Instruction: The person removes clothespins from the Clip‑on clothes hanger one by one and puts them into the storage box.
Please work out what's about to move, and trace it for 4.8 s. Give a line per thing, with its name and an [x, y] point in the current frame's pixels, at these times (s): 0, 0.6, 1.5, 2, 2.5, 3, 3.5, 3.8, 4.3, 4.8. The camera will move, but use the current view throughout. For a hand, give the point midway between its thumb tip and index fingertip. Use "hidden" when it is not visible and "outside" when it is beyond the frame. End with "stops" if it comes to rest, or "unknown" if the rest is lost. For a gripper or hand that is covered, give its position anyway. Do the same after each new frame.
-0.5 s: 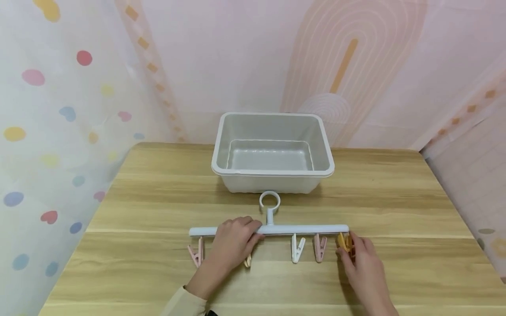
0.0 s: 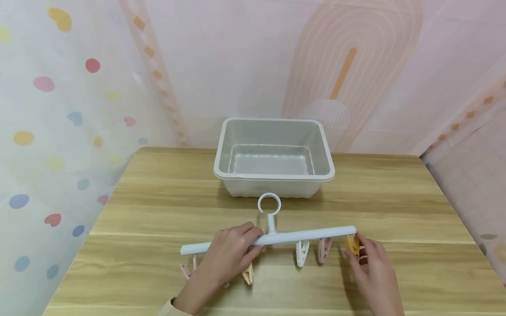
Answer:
white clip-on clothes hanger: [271, 238] [272, 235] [270, 236] [267, 235] [267, 234] [261, 234] [261, 236] [260, 236] [258, 237] [256, 234]
orange clothespin: [353, 245] [356, 240] [354, 237] [352, 235] [351, 240] [354, 233] [348, 234] [350, 239] [356, 237] [352, 230]
pink clothespin: [324, 250] [325, 243] [321, 238] [320, 237] [318, 237] [316, 235] [314, 233] [317, 238] [318, 241] [311, 233]
white clothespin: [302, 253] [302, 247] [300, 244] [298, 243] [297, 242] [295, 241] [294, 240] [296, 242] [294, 246] [290, 240]
left hand: [252, 240] [251, 233] [252, 240] [250, 239] [250, 239] [245, 238] [247, 239] [245, 240] stops
right hand: [338, 241] [341, 236] [340, 233] [337, 232] [331, 237] [334, 231] [326, 232] [332, 238] [336, 240] [332, 227]

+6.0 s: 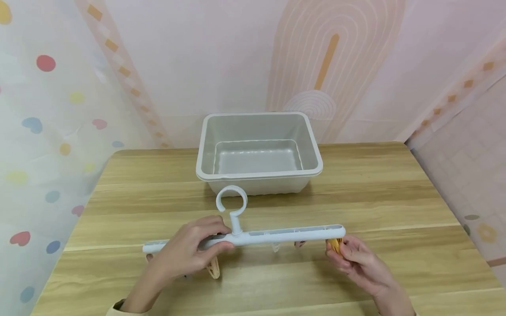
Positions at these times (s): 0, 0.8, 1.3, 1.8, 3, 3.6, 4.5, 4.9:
white clip-on clothes hanger: [240, 237] [238, 241] [235, 239] [233, 239] [235, 243] [235, 238] [230, 242] [233, 245]
orange clothespin: [335, 245] [344, 241] [342, 235] [337, 233] [341, 236] [332, 232] [332, 245] [333, 244]
pink clothespin: [300, 243] hidden hidden hidden [298, 242] [289, 238] [292, 246] [296, 250]
white clothespin: [276, 247] hidden hidden hidden [274, 249] [267, 246] [267, 251] [265, 244]
left hand: [222, 243] [222, 244] [220, 244] [219, 247] stops
right hand: [320, 246] [321, 243] [321, 230] [317, 228] [315, 227] [314, 229] [318, 242] [319, 240]

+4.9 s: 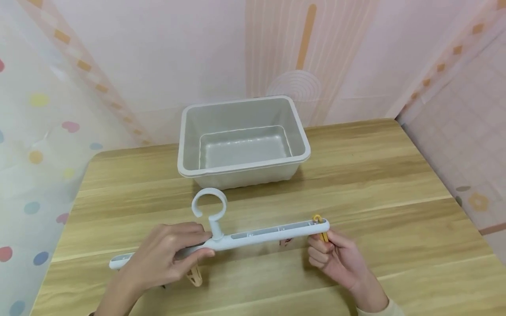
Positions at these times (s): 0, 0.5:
white clip-on clothes hanger: [220, 241] [211, 229]
orange clothespin: [323, 233] [334, 219]
pink clothespin: [285, 241] [276, 221]
left hand: [203, 248] [195, 239]

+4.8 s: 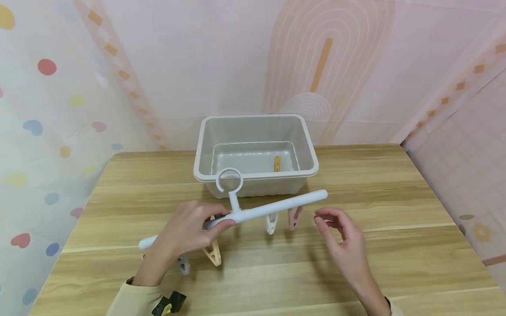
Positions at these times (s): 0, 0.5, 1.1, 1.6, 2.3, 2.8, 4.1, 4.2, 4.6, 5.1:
white clip-on clothes hanger: [236, 216] [243, 219] [241, 219] [239, 221] [245, 220] [244, 222] [239, 216] [240, 217] [246, 217] [249, 216]
pink clothespin: [294, 217] [303, 220] [300, 234] [307, 225] [308, 222] [305, 229] [309, 216] stops
white clothespin: [271, 223] [278, 228] [276, 228] [275, 230] [281, 227] [281, 234] [272, 224] [272, 225] [280, 224] [284, 221]
left hand: [219, 223] [224, 225] [225, 226] [224, 228] [229, 227] [226, 229] [223, 223] [223, 223] [230, 223] [233, 222]
right hand: [304, 215] [286, 218] [281, 228] [288, 225] [288, 222] [291, 229] [290, 218] [291, 218] [296, 215] [294, 214]

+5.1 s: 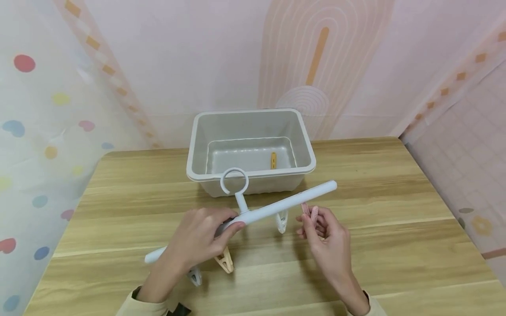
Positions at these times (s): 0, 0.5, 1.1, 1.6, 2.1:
pink clothespin: [310, 215] [313, 216] [322, 206] [317, 191] [310, 176]
right hand: [292, 213] [295, 215] [304, 208] [301, 194] [294, 178]

